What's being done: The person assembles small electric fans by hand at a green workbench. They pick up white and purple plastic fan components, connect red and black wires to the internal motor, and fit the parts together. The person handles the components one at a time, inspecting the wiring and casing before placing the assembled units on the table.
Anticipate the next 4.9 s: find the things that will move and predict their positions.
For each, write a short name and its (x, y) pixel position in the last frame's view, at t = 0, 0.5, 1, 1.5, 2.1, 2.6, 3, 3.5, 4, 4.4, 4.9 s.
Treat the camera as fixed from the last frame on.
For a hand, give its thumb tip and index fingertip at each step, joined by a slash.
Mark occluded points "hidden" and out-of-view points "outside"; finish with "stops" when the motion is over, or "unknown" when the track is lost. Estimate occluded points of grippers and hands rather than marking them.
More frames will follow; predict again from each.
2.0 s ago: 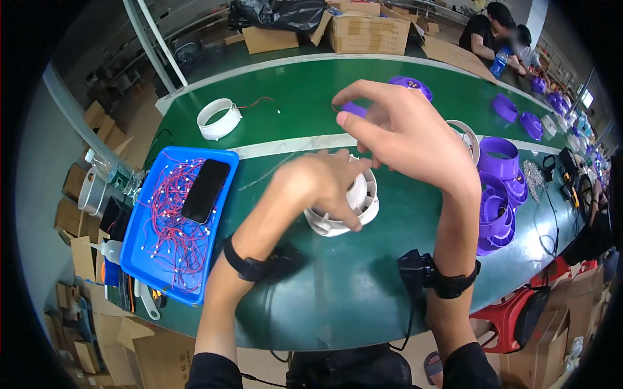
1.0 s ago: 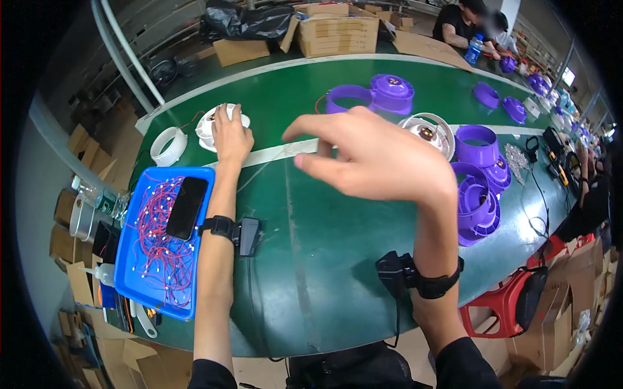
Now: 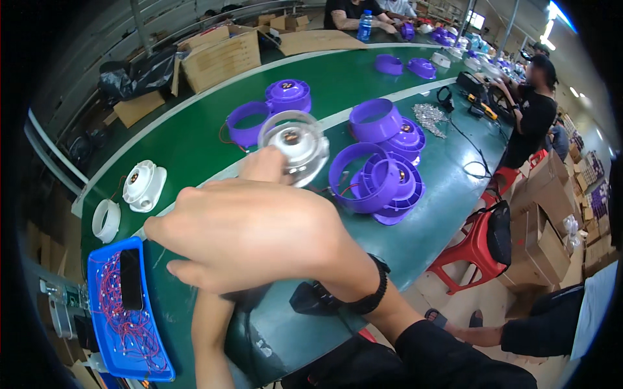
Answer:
white fan base with motor: (296, 152) (247, 230) stops
white ring casing with wire: (290, 141) (207, 130) (157, 180) (185, 124) (181, 117) (193, 113) (182, 115) (160, 139) (165, 106) (178, 86) (165, 83)
left hand: (280, 182)/(279, 166) (191, 218)/(186, 182) (178, 197)/(166, 153) (196, 144)/(164, 78) (189, 132)/(149, 75) (186, 112)/(171, 75) (124, 112)/(158, 77) (101, 136)/(136, 104) (150, 113)/(131, 82) (205, 137)/(146, 70) (147, 108)/(133, 88)
right hand: (186, 272)/(197, 250) (154, 224)/(156, 206) (171, 98)/(206, 129) (241, 26)/(244, 90) (195, 63)/(213, 94) (207, 48)/(219, 92) (185, 66)/(199, 96) (157, 86)/(177, 113) (191, 52)/(205, 42) (177, 85)/(213, 51) (185, 79)/(215, 33)

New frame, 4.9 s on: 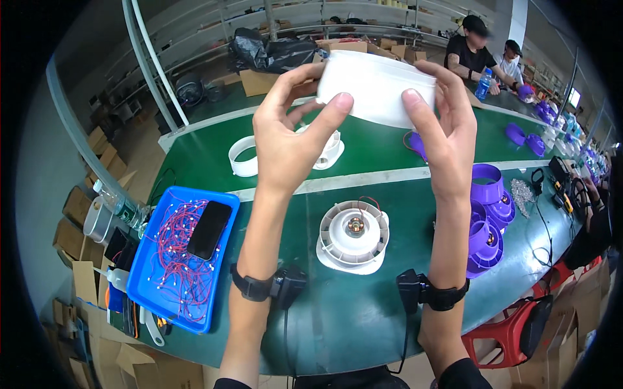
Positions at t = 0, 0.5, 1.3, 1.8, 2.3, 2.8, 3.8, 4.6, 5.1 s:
white ring casing with wire: (376, 88) (381, 100) (352, 89) (352, 91) (352, 92) (361, 90) (363, 82) (365, 89) (396, 114)
left hand: (347, 98)/(326, 70) (385, 113)/(328, 57) (322, 94)/(313, 41) (289, 76)/(309, 44) (303, 82)/(309, 41) (274, 68)/(302, 46) (289, 74)/(308, 49) (303, 80)/(303, 45) (265, 66)/(292, 54)
right hand: (399, 98)/(416, 68) (388, 102)/(409, 67) (360, 109)/(410, 54) (361, 128)/(404, 49) (366, 101)/(397, 57) (386, 97)/(394, 59) (404, 92)/(393, 69) (386, 111)/(390, 76) (345, 146)/(367, 83)

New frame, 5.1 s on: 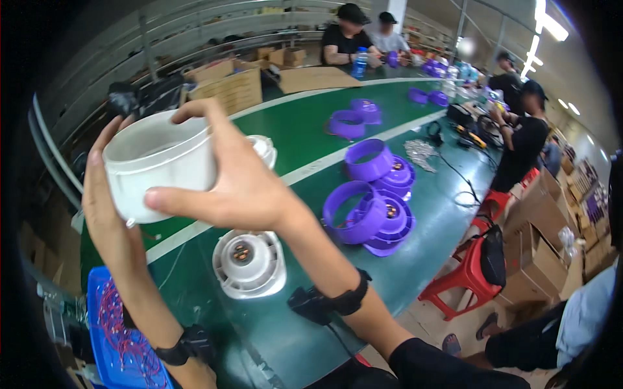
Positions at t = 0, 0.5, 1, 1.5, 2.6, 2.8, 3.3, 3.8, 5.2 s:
white ring casing with wire: (161, 165) (158, 167) (159, 165) (161, 165) (109, 208) hidden (132, 193) (111, 245) (111, 245)
left hand: (93, 151)/(118, 122) (83, 160)/(110, 128) (85, 161)/(108, 120) (88, 165)/(108, 119) (114, 150)/(120, 116) (154, 188)/(145, 151) (151, 194)/(150, 187) (167, 216)/(158, 193) (170, 197)/(168, 181)
right hand: (157, 203)/(179, 124) (149, 218)/(172, 118) (150, 207)/(175, 118) (145, 204)/(178, 116) (171, 142)/(203, 95) (180, 135)/(198, 109) (189, 129)/(188, 123) (159, 162)/(154, 157) (177, 179)/(177, 174)

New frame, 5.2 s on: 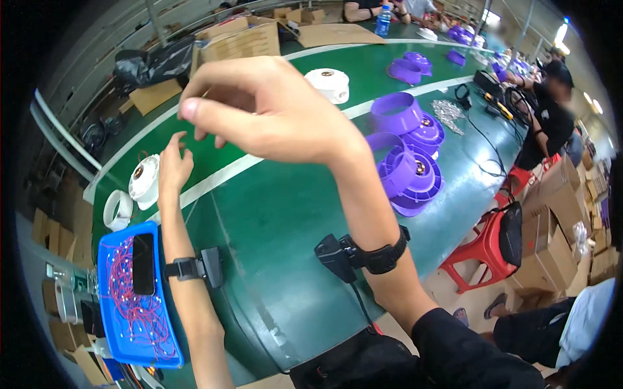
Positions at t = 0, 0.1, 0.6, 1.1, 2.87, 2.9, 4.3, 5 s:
purple ring casing with wire: (389, 163) (389, 163) (396, 171) hidden (171, 105) (171, 105) (166, 124) (148, 127)
purple fan base with motor: (414, 181) (414, 181) (417, 184) (307, 272) (272, 253) stops
left hand: (187, 149)/(185, 133) (217, 138)/(218, 122) (391, 213)/(403, 196) (276, 204)/(272, 180) (168, 89)/(177, 47) (169, 86)/(177, 45) (148, 95)/(178, 55) (163, 131)/(166, 53)
right hand: (188, 114)/(190, 111) (191, 116)/(194, 111) (159, 216)/(157, 202) (164, 233)/(193, 219) (194, 153)/(202, 18) (194, 155)/(200, 19) (194, 166)/(189, 30) (206, 179)/(176, 28)

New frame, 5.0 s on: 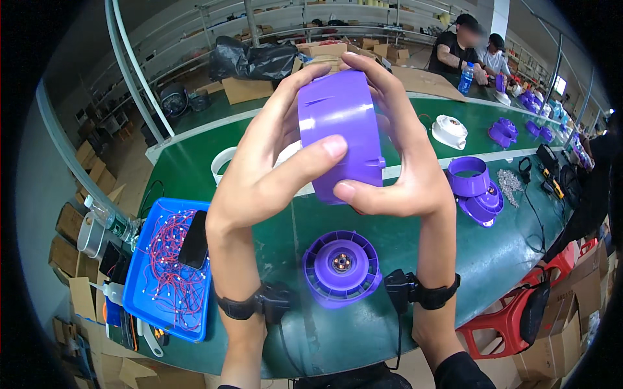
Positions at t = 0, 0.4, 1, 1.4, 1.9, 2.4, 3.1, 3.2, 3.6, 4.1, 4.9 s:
purple ring casing with wire: (340, 136) (326, 139) (324, 150) (287, 77) (380, 70) (370, 96) (360, 109) (364, 108) (329, 97) (319, 109) (324, 99)
left hand: (345, 143)/(328, 71) (328, 159)/(321, 69) (337, 156)/(311, 77) (332, 110)/(244, 45) (345, 113)/(313, 59) (265, 88)/(264, 130) (291, 78)/(268, 51) (284, 79)/(267, 49) (264, 114)/(245, 47) (234, 113)/(247, 46) (215, 86)/(218, 49)
right hand: (343, 191)/(350, 57) (333, 196)/(340, 57) (333, 206)/(330, 67) (339, 123)/(361, 76) (421, 76)/(399, 62) (388, 95)/(397, 69) (386, 132)/(397, 59) (391, 140)/(406, 54) (333, 171)/(365, 67) (344, 173)/(354, 65) (330, 139)/(370, 48)

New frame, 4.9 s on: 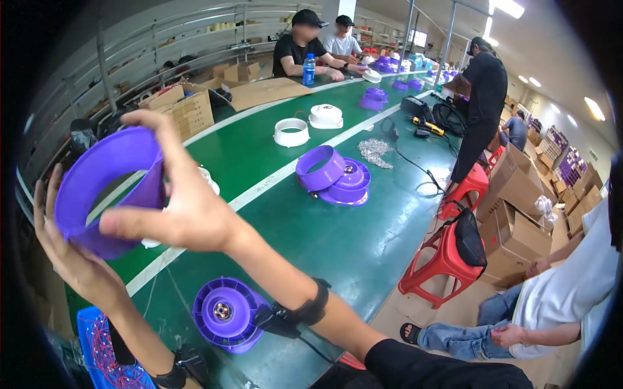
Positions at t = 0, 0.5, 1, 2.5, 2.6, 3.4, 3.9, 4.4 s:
purple ring casing with wire: (110, 192) (114, 203) (121, 212) (113, 193) (114, 191) (110, 191) (103, 183) (118, 184)
left hand: (45, 223)/(43, 178) (42, 218)/(55, 165) (70, 220)/(76, 157) (113, 214)/(67, 161) (103, 212)/(68, 161) (65, 211)/(64, 163) (66, 237)/(60, 165) (62, 211)/(51, 166)
right hand: (108, 238)/(132, 118) (112, 225)/(132, 120) (144, 182)/(143, 122) (103, 196)/(140, 136) (104, 193)/(141, 135) (104, 188)/(140, 130) (90, 240)/(127, 131) (106, 180)/(145, 119)

